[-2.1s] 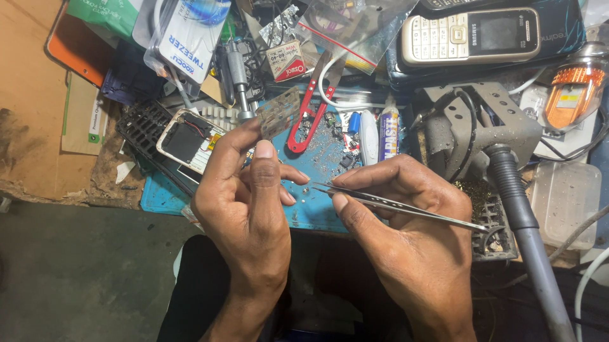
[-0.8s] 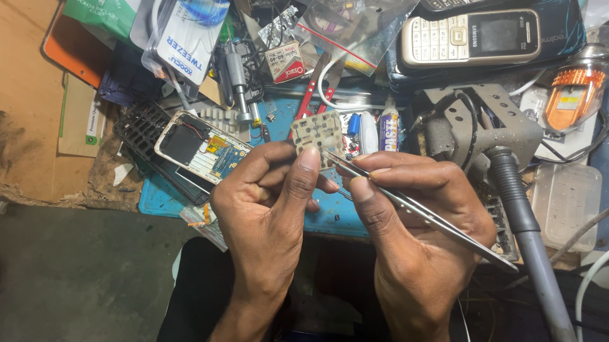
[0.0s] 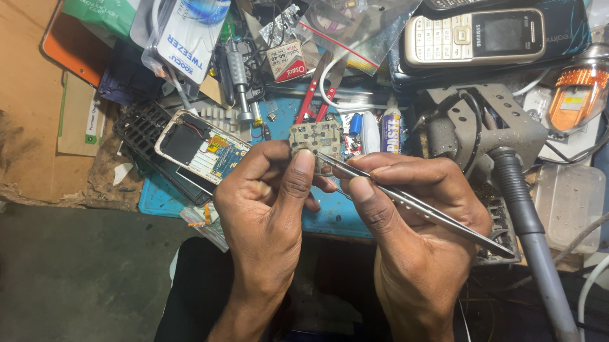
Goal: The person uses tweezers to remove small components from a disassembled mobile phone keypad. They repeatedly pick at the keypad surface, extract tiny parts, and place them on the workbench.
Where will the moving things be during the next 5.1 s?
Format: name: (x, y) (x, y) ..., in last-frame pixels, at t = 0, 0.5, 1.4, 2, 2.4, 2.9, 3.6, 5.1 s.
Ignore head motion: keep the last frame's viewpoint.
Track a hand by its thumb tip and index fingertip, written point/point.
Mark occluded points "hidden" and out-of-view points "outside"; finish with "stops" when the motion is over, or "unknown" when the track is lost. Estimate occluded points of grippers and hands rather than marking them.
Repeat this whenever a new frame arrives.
beige rubber phone keypad: (316, 143) (318, 143) (255, 125) (268, 128) (269, 130) (267, 131) (279, 132) (325, 148)
metal tweezers: (416, 206) (416, 206) (378, 221) (370, 218) (373, 220) (382, 212) (397, 201) (431, 221)
left hand: (310, 157)/(315, 159) (313, 159)/(317, 161) (252, 137)/(253, 143) (262, 143)/(264, 145) (263, 144)/(267, 149) (264, 144)/(266, 150) (274, 148)/(277, 149) (317, 166)/(317, 162)
right hand: (362, 185)/(377, 182) (362, 185)/(380, 183) (329, 210)/(326, 195) (325, 205)/(325, 186) (332, 208)/(329, 191) (334, 205)/(336, 191) (336, 194)/(342, 180) (362, 191)/(387, 185)

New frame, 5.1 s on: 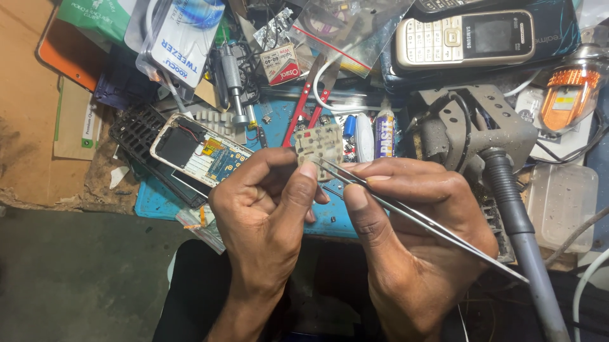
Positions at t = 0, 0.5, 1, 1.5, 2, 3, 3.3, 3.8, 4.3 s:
beige rubber phone keypad: (319, 149) (331, 177) (325, 164) (310, 168) (309, 172) (309, 176) (311, 176) (304, 162) (236, 128)
metal tweezers: (423, 221) (426, 207) (418, 203) (419, 210) (421, 208) (418, 205) (419, 205) (421, 206) (399, 201)
left hand: (311, 168)/(311, 164) (331, 183)/(329, 177) (318, 173)/(317, 152) (309, 168)/(307, 146) (307, 167)/(309, 152) (306, 166)/(314, 157) (309, 166)/(315, 156) (301, 161)/(310, 145) (232, 142)/(226, 110)
right hand: (355, 192)/(379, 186) (366, 181)/(382, 181) (363, 183)/(382, 180) (361, 186)/(380, 185) (364, 184)/(380, 186) (363, 183)/(380, 184) (365, 183)/(379, 183) (365, 181)/(382, 185) (337, 185)/(350, 178)

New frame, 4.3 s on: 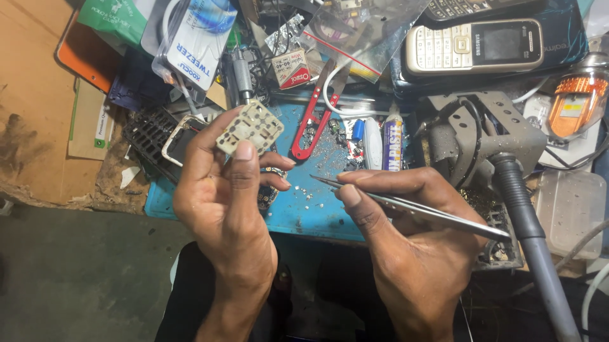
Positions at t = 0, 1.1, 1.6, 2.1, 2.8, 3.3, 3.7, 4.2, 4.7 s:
beige rubber phone keypad: (250, 131) (285, 144) (318, 163) (331, 169) (330, 169) (325, 169) (319, 167) (306, 169) (310, 171)
metal tweezers: (410, 206) (408, 207) (428, 225) (432, 217) (430, 220) (430, 223) (433, 225) (426, 215) (428, 216)
left hand: (246, 144)/(240, 113) (283, 154)/(280, 127) (327, 174)/(301, 118) (339, 183)/(317, 138) (336, 179)/(323, 141) (327, 178)/(315, 129) (317, 173)/(319, 154) (308, 163)/(319, 158) (312, 165)/(322, 161)
right hand: (348, 189)/(362, 183) (349, 192)/(358, 183) (364, 193)/(387, 189) (377, 188)/(391, 189) (373, 190)/(396, 185) (371, 195)/(398, 190) (373, 195)/(397, 195) (369, 189)/(386, 183) (373, 189)/(386, 186)

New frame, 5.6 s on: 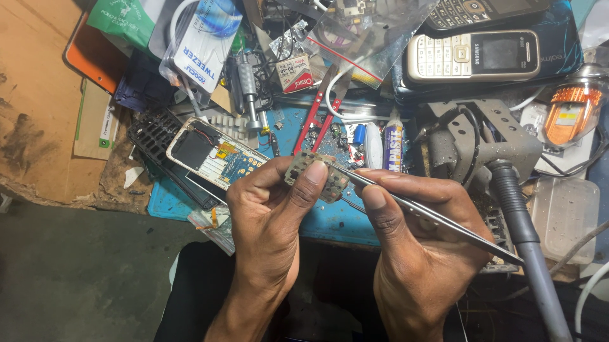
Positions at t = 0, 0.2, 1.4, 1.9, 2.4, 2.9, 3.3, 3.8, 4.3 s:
beige rubber phone keypad: (317, 177) (317, 175) (285, 159) (290, 158) (291, 158) (303, 161) (296, 159) stops
metal tweezers: (425, 214) (425, 212) (377, 212) (377, 213) (382, 214) (394, 214) (401, 215) (404, 214) (400, 215)
left hand: (318, 171)/(326, 170) (320, 170)/(326, 169) (294, 159)/(295, 152) (298, 159)/(298, 151) (298, 157)/(298, 152) (310, 159)/(313, 154) (305, 159)/(307, 152) (304, 157)/(306, 150) (298, 161)/(307, 159)
right hand: (373, 188)/(386, 184) (375, 187)/(387, 184) (328, 202)/(334, 191) (332, 205)/(336, 189) (338, 207)/(338, 191) (344, 205)/(345, 191) stops

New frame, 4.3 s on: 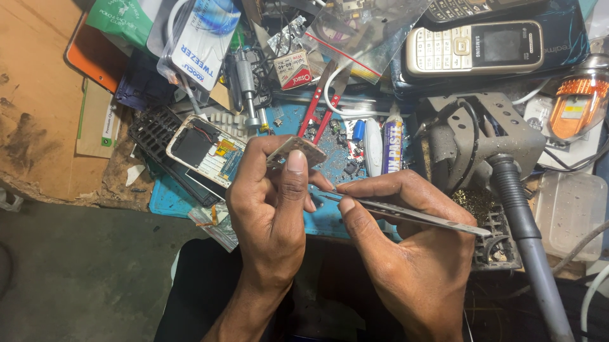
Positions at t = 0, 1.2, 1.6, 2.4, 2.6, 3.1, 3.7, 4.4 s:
beige rubber phone keypad: (297, 151) (296, 149) (286, 149) (281, 148) (287, 150) (308, 147) (331, 170) (334, 142)
metal tweezers: (402, 212) (402, 210) (404, 212) (401, 213) (420, 217) (424, 215) (436, 214) (449, 224)
left hand: (297, 157)/(307, 154) (297, 153)/(307, 153) (285, 150)/(296, 150) (281, 150)/(290, 146) (283, 149)/(293, 144) (306, 154)/(310, 134) (336, 172)/(340, 162) (343, 139)/(354, 132)
right hand: (348, 204)/(350, 189) (353, 202)/(354, 188) (351, 201)/(352, 189) (348, 206)/(350, 191) (360, 197)/(364, 185) (361, 191)/(376, 176) (377, 188)/(392, 184) (393, 196)/(413, 188)

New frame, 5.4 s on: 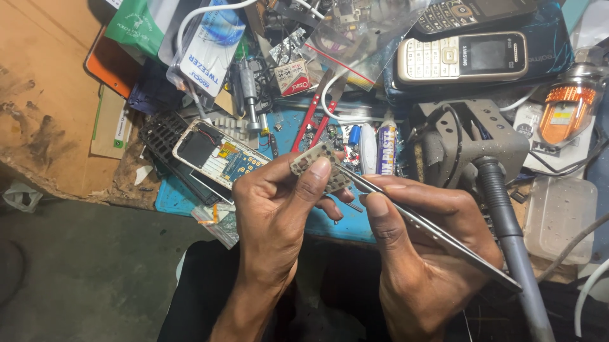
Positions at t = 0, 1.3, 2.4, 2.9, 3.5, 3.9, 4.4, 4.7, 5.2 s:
beige rubber phone keypad: (322, 166) (321, 171) (322, 172) (258, 143) (279, 148) stops
metal tweezers: (428, 227) (427, 225) (426, 223) (411, 232) (376, 223) (389, 223) (394, 222) (397, 224) (397, 226)
left hand: (325, 162)/(341, 163) (327, 167)/(344, 161) (328, 168)/(343, 160) (257, 145)/(271, 128) (277, 151)/(292, 140) (286, 154)/(296, 143) stops
right hand: (378, 197)/(394, 196) (381, 196)/(394, 199) (379, 195)/(395, 198) (358, 203)/(372, 197) (329, 206)/(335, 193) (340, 205)/(348, 197) (344, 202)/(351, 196) stops

